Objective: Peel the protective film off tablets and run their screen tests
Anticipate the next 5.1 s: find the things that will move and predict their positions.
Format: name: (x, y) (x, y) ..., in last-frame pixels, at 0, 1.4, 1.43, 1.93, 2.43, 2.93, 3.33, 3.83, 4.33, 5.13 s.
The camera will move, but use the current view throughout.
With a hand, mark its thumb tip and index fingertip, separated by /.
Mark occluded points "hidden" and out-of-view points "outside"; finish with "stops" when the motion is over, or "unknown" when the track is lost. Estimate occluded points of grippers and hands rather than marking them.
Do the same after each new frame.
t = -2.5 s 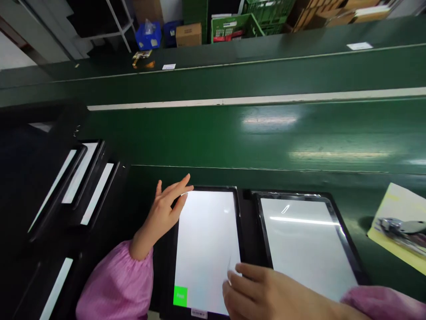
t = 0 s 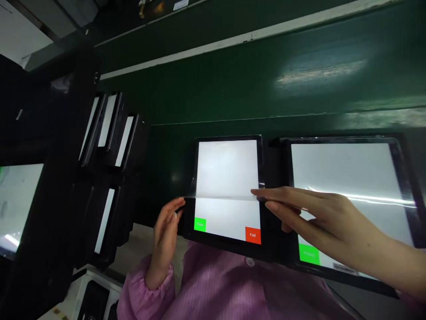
black tray with two tablets: (274, 197) (274, 197) (274, 197) (271, 199) (266, 198) stops
left hand: (173, 212)/(178, 202) (192, 202)/(178, 181) (190, 203)/(177, 183) (188, 204)/(176, 190) (194, 143)/(191, 137) (190, 129)/(195, 133) (191, 131)/(196, 135) (193, 130)/(197, 133) (189, 212)/(180, 186) (192, 162)/(190, 144)
right hand: (269, 201)/(250, 192) outside unknown

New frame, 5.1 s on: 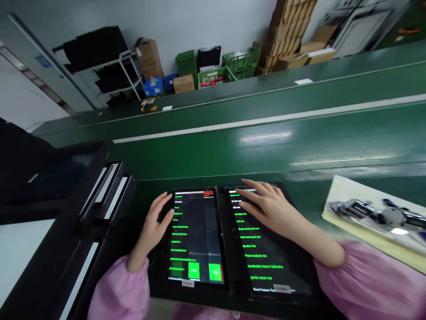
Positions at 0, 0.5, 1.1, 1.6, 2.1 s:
left hand: (171, 210)/(170, 196) (177, 205)/(181, 196) (181, 204)/(185, 197) (175, 185)/(178, 186) (174, 190)/(175, 187)
right hand: (242, 203)/(237, 193) (243, 200)/(237, 197) (242, 199)/(237, 199) (268, 180)/(267, 186) (284, 192)/(281, 179)

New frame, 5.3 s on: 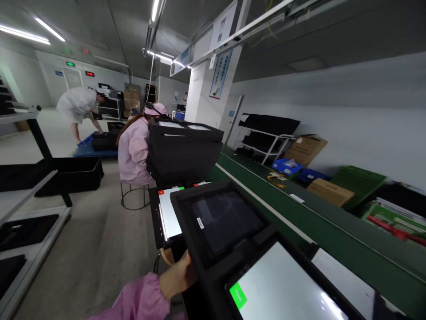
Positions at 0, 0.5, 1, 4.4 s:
deep black foam tray with two tablets: (250, 258) outside outside outside
clear protective film: (286, 292) outside outside outside

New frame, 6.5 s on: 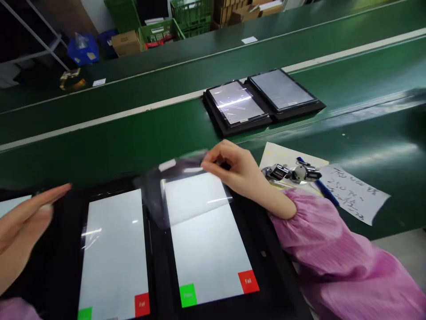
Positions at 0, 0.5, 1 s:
deep black foam tray with two tablets: (158, 249) (177, 227) (174, 221)
clear protective film: (186, 189) (203, 152) (200, 151)
right hand: (202, 164)/(205, 166) (225, 130)/(230, 133) (227, 131)/(233, 133)

